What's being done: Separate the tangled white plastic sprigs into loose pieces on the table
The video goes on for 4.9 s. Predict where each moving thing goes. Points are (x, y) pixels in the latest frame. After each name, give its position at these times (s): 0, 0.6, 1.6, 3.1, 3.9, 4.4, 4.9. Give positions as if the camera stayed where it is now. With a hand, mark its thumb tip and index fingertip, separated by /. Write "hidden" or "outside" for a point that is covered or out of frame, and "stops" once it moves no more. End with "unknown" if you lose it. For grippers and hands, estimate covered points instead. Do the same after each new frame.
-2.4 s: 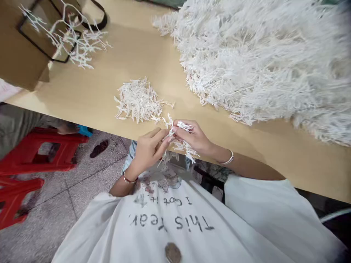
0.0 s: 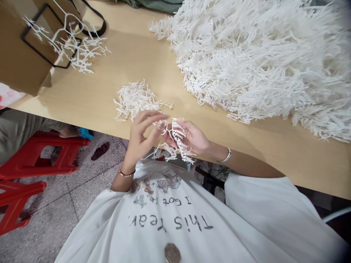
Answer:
branched white plastic sprig: (174, 141) (163, 175) (159, 152) (148, 154) (164, 147) (165, 146) (163, 150)
left hand: (162, 124)/(168, 119) (157, 169)/(154, 170) (155, 136)/(153, 137) (159, 130)/(156, 139) (150, 123)/(152, 132) (152, 123)/(152, 131) (152, 124)/(155, 134)
right hand: (174, 120)/(169, 136) (160, 140)/(153, 158) (176, 172)/(176, 174) (161, 129)/(170, 137) (160, 111)/(171, 116) (160, 111)/(170, 114) (160, 129)/(167, 136)

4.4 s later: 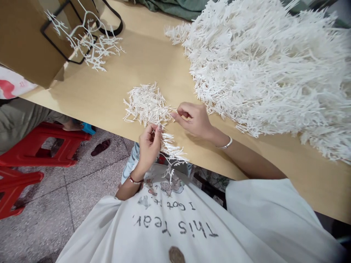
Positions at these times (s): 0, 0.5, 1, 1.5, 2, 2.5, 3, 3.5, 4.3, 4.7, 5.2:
branched white plastic sprig: (172, 152) (170, 155) (165, 163) (164, 164) (170, 146) (169, 144) (171, 146) (166, 161) (164, 148) (168, 147) (167, 152)
small white plastic piece: hidden hidden (172, 134) (177, 126) (169, 118) hidden hidden hidden hidden hidden hidden
left hand: (161, 127)/(160, 134) (161, 128)/(163, 138) (169, 135)/(163, 145) (167, 134)/(160, 146) (157, 128)/(156, 141) (157, 128)/(158, 137) (169, 138)/(166, 134) (168, 146)/(164, 149) (160, 139)/(158, 142) (163, 142)/(164, 142) (163, 147)/(163, 148)
right hand: (171, 116)/(179, 119) (170, 134)/(175, 141) (173, 129)/(184, 139) (179, 120)/(187, 133) (167, 120)/(178, 120) (172, 125)/(172, 128) (169, 137)/(176, 143) (170, 140)/(177, 149) (158, 110)/(171, 115) (163, 111)/(176, 112) (168, 145)/(177, 144)

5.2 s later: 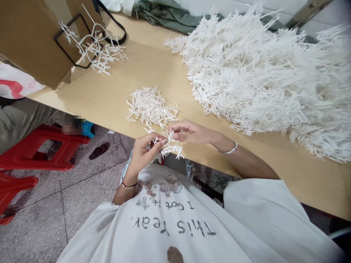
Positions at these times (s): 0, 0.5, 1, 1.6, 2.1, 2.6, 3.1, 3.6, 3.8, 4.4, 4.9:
branched white plastic sprig: (169, 146) (170, 153) (170, 149) (171, 148) (163, 135) (165, 140) (173, 149) (165, 146) (164, 144) (168, 151) (173, 161)
left hand: (165, 142)/(165, 144) (171, 148)/(171, 146) (170, 142)/(165, 144) (166, 144)/(162, 146) (156, 127)/(154, 134) (160, 131)/(158, 136) (170, 150)/(169, 152) (166, 145)/(165, 149) (165, 143)/(165, 148) (164, 145)/(159, 154) (166, 144)/(159, 155)
right hand: (171, 138)/(178, 139) (167, 138)/(176, 146) (170, 128)/(176, 142) (176, 116)/(183, 130) (160, 111)/(164, 115) (171, 117)/(173, 126) (179, 147)/(182, 153) (167, 141)/(168, 145) (165, 138)/(167, 144) (169, 135)/(180, 146) (171, 135)/(184, 146)

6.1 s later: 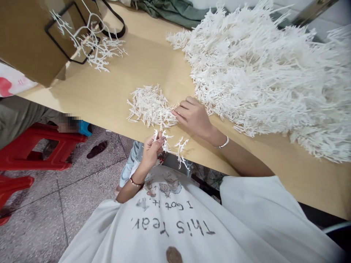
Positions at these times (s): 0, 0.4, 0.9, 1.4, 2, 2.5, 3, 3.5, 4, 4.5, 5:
branched white plastic sprig: (171, 148) (172, 147) (175, 159) (169, 155) (168, 146) (169, 144) (170, 147) (173, 154) (166, 149) (166, 147) (164, 147)
left hand: (163, 137)/(160, 144) (165, 135)/(161, 143) (168, 139)/(161, 149) (156, 132)/(153, 142) (161, 134)/(160, 139) (167, 135)/(166, 144) (166, 135)/(164, 142) (165, 134)/(160, 145) (158, 128)/(155, 140) (156, 127)/(153, 139) (155, 126)/(154, 133)
right hand: (171, 113)/(175, 117) (172, 124)/(171, 131) (173, 136)/(179, 144) (172, 131)/(174, 139) (175, 117)/(172, 112) (168, 141)/(175, 144) (171, 140)/(175, 146) (173, 135)/(181, 144) (177, 126)/(183, 137) (171, 116)/(173, 119) (170, 113)/(174, 117)

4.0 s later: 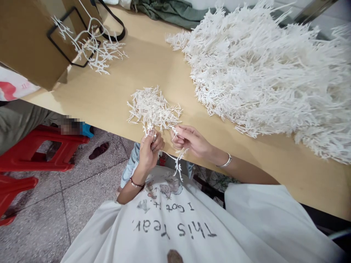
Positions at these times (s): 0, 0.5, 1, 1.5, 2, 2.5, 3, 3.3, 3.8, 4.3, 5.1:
branched white plastic sprig: (166, 150) (166, 148) (164, 148) (162, 148) (163, 154) (203, 171) (177, 198) (148, 197) (152, 168) (160, 164) (169, 158)
left hand: (157, 129)/(154, 142) (156, 129)/(152, 141) (155, 128)/(153, 135) (149, 128)/(150, 131) (151, 144)/(144, 116) (194, 182)/(205, 171) (177, 224)/(153, 262) (165, 226)/(132, 258) (143, 176)/(145, 198) (156, 166)/(157, 170) (165, 150)/(168, 149)
right hand: (176, 128)/(183, 139) (171, 117)/(173, 120) (170, 114)/(174, 118) (168, 162)/(168, 146) (189, 168)/(190, 170) (289, 108)/(251, 141) (250, 227)/(230, 184) (191, 245)/(168, 195) (163, 189)/(161, 189) (167, 181)/(168, 180) (176, 150)/(177, 151)

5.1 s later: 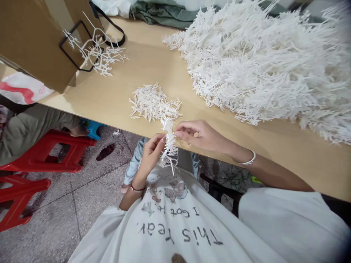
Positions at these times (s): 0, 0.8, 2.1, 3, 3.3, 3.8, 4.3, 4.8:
branched white plastic sprig: (169, 146) (171, 139) (162, 140) (175, 144) (178, 145) (162, 155) (159, 151) (168, 144)
left hand: (165, 139)/(169, 139) (170, 135)/(169, 142) (162, 124)/(172, 121) (175, 127)/(180, 130) (174, 126)/(177, 134) (171, 129)/(165, 138) (163, 122)/(161, 136) (155, 121)/(161, 129)
right hand: (175, 136)/(177, 138) (172, 123)/(165, 115) (176, 120)/(171, 122) (173, 123)/(174, 128) (173, 123)/(185, 131) (173, 124)/(185, 136) (173, 123)/(187, 135) (172, 109)/(178, 115)

